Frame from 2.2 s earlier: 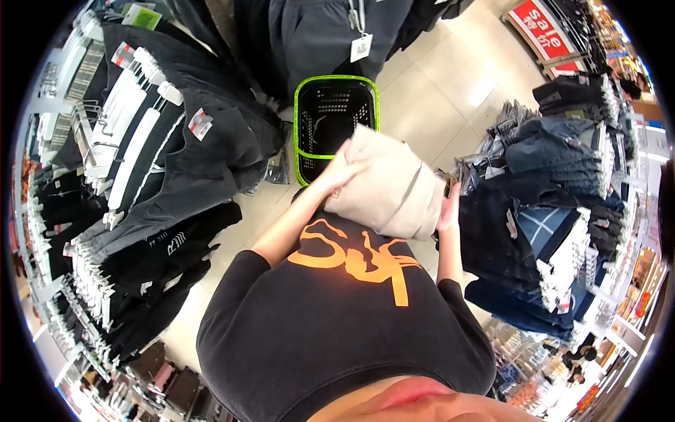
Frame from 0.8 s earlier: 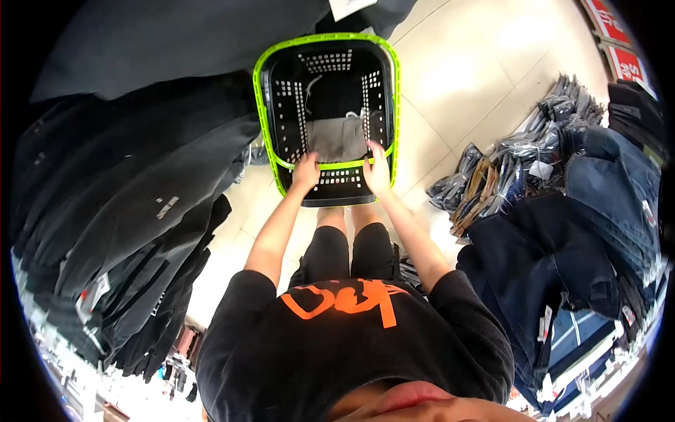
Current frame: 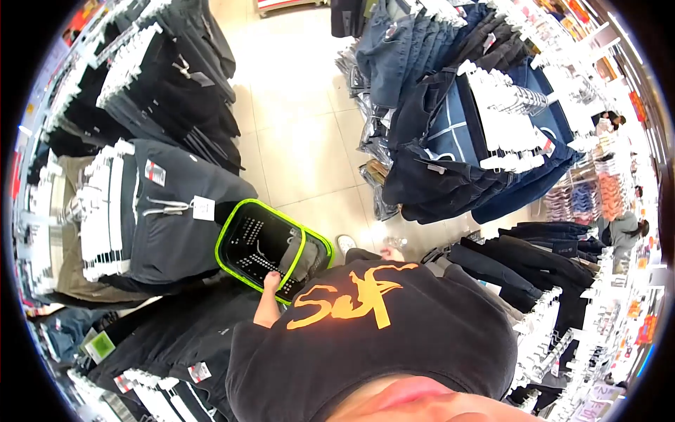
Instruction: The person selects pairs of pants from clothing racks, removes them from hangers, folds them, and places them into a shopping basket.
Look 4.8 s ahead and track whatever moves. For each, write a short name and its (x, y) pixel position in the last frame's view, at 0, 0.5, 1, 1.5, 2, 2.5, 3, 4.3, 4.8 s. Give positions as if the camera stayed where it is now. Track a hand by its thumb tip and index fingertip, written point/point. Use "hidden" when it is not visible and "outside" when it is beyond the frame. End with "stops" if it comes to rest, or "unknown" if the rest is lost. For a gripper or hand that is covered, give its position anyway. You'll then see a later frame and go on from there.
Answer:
left hand: (279, 275)/(280, 273) (310, 237)/(311, 236) (308, 153)/(309, 155) (255, 106)/(258, 107) (269, 110)/(269, 114) (334, 27)/(335, 26) (364, 9)/outside outside outside
right hand: (384, 256)/(381, 250) (380, 193)/(377, 191) (378, 155)/(377, 155) (347, 121)/(349, 122) (379, 12)/(378, 7) (378, 5)/outside (370, 6)/(385, 2) outside outside

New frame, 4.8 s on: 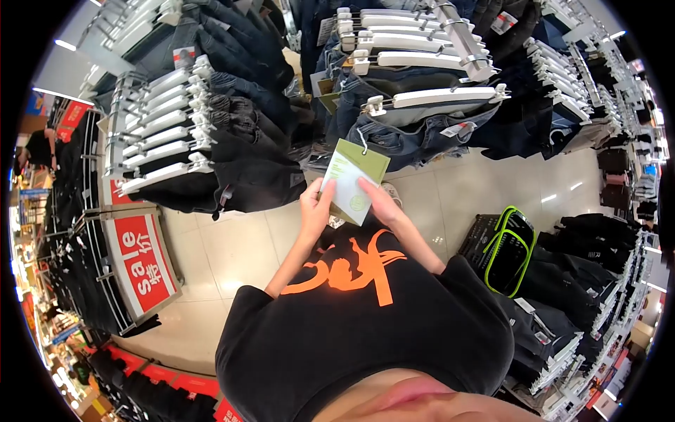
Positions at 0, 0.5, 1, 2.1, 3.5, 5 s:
blue denim jeans: (417, 135) (417, 135) (417, 135) (412, 132) (431, 134) (440, 127)
left hand: (333, 183)/(338, 184) (399, 190)/(393, 161) (444, 179)/(437, 147) (472, 147)/(466, 124) (466, 142)/(465, 143) (462, 145)/(459, 145)
right hand: (359, 179)/(346, 176) (407, 146)/(399, 134) (432, 131)/(397, 144) (463, 148)/(454, 143) (484, 143)/(483, 133) (479, 141)/(482, 136)

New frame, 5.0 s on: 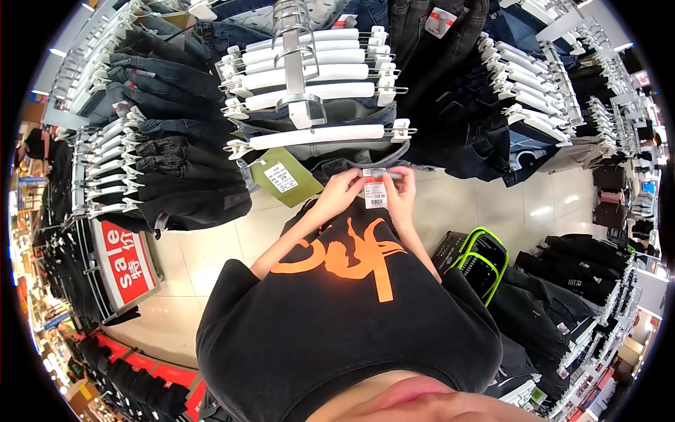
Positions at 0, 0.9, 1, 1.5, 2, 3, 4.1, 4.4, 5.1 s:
blue denim jeans: (343, 160) (319, 170) (319, 170) (322, 165) (322, 168) (326, 172) (332, 174) (330, 170) (328, 169)
left hand: (364, 181)/(363, 180) (228, 186)/(210, 180) (225, 186)/(217, 179) (313, 177)/(310, 167) (333, 178)/(335, 171) (344, 188)/(350, 193) stops
right hand: (384, 177)/(391, 170) (383, 178)/(390, 169) (380, 182)/(384, 177) (329, 182)/(321, 153) (340, 171)/(338, 156) (349, 192)/(341, 179) (367, 213)/(366, 202) (340, 195)/(335, 196) (341, 202)/(353, 202)

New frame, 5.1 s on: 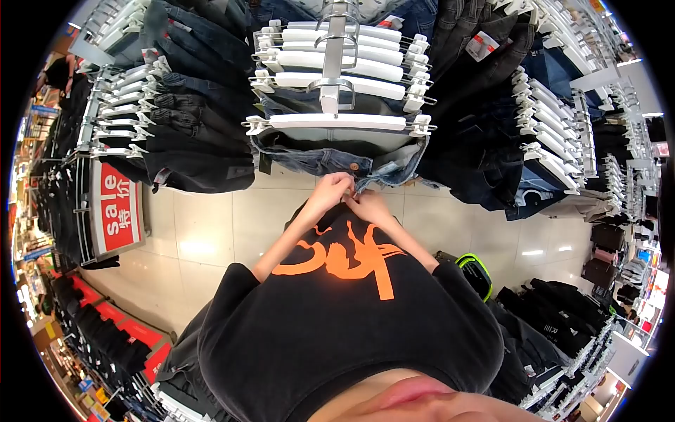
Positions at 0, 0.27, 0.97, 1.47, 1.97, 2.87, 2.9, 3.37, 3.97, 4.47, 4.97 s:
blue denim jeans: (340, 161) (340, 163) (341, 160) (339, 160) (332, 178) (308, 169) (307, 169) (306, 173) (309, 174) (306, 171) (292, 171)
left hand: (349, 182)/(351, 190) (351, 183)/(351, 189) (344, 181)/(344, 188) (342, 175)/(343, 185) (331, 200)/(328, 209) (255, 145)/(257, 137) (255, 144)/(257, 137) (256, 162)/(260, 159) (251, 167)/(256, 164) (247, 156)/(250, 155) (312, 173)/(315, 172)
right hand: (344, 197)/(356, 199) (360, 183)/(359, 200) (352, 193)/(354, 185) (342, 188)/(339, 184) (333, 202)/(330, 196) (247, 145)/(263, 123) (247, 145)/(262, 123) (255, 157)/(255, 132) (368, 149)/(392, 150) (377, 144)/(395, 146) (369, 176)/(379, 155)

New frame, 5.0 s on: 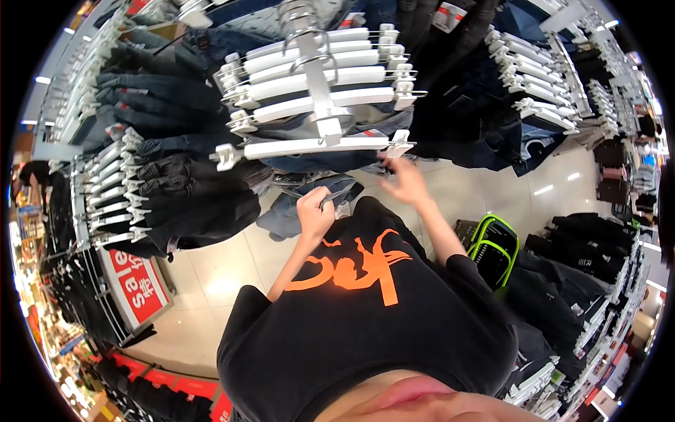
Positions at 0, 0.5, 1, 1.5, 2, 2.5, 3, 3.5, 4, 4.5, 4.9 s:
blue denim jeans: (303, 204) (428, 204) (516, 260) (522, 278) (564, 275) (578, 251) (582, 271) (587, 272) (580, 279) (571, 273) (573, 265)
left hand: (323, 199)/(326, 196) (441, 229)/(440, 228) (480, 209)/(486, 210) (522, 231)/(527, 233) (580, 257)/(580, 264) (586, 201)/(588, 208) (599, 246)/(597, 251) (598, 269)/(603, 276) (602, 269)/(603, 273) (576, 260)/(581, 257) (587, 258)/(583, 258)
right hand: (379, 182)/(382, 158) (456, 205)/(459, 192) (530, 289)/(539, 284) (510, 331)/(515, 330) (572, 279)/(576, 277) (564, 301)/(568, 301) (586, 289)/(590, 286) (596, 275)/(603, 276) (567, 274)/(572, 283) (571, 287)/(571, 282) (566, 278)/(562, 276)

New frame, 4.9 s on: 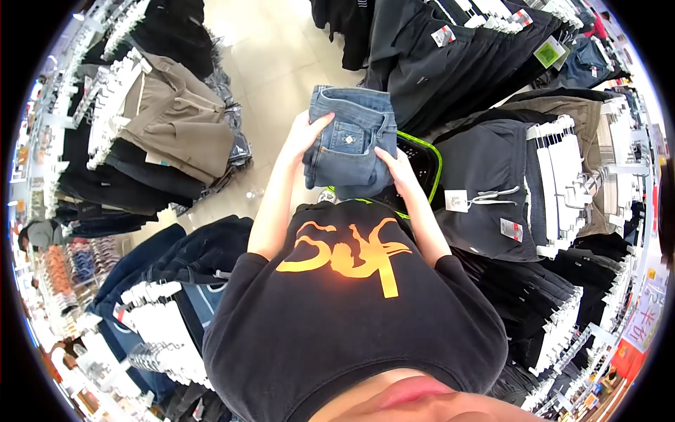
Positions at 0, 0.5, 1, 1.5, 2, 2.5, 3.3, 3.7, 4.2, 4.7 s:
blue denim jeans: (351, 140) (353, 152) (368, 129) (359, 145) (345, 160) (336, 192) (358, 142) (364, 148) (394, 110) (358, 126)
left hand: (331, 115)/(333, 114) (319, 138)/(326, 142) (337, 130)/(346, 127) (328, 140)/(345, 143) (291, 147)/(317, 147) (297, 179)/(311, 156) (337, 126)/(344, 114) (348, 115)/(357, 119) (292, 122)/(308, 134) (311, 115)/(339, 116)
right hand: (378, 149)/(378, 142) (387, 154)/(376, 153) (393, 149)/(398, 133) (392, 166)/(398, 149) (380, 170)/(385, 157) (367, 199)/(355, 201) (414, 140)/(395, 138) (385, 165)/(408, 144) (420, 136)/(422, 124) (379, 155)/(382, 144)

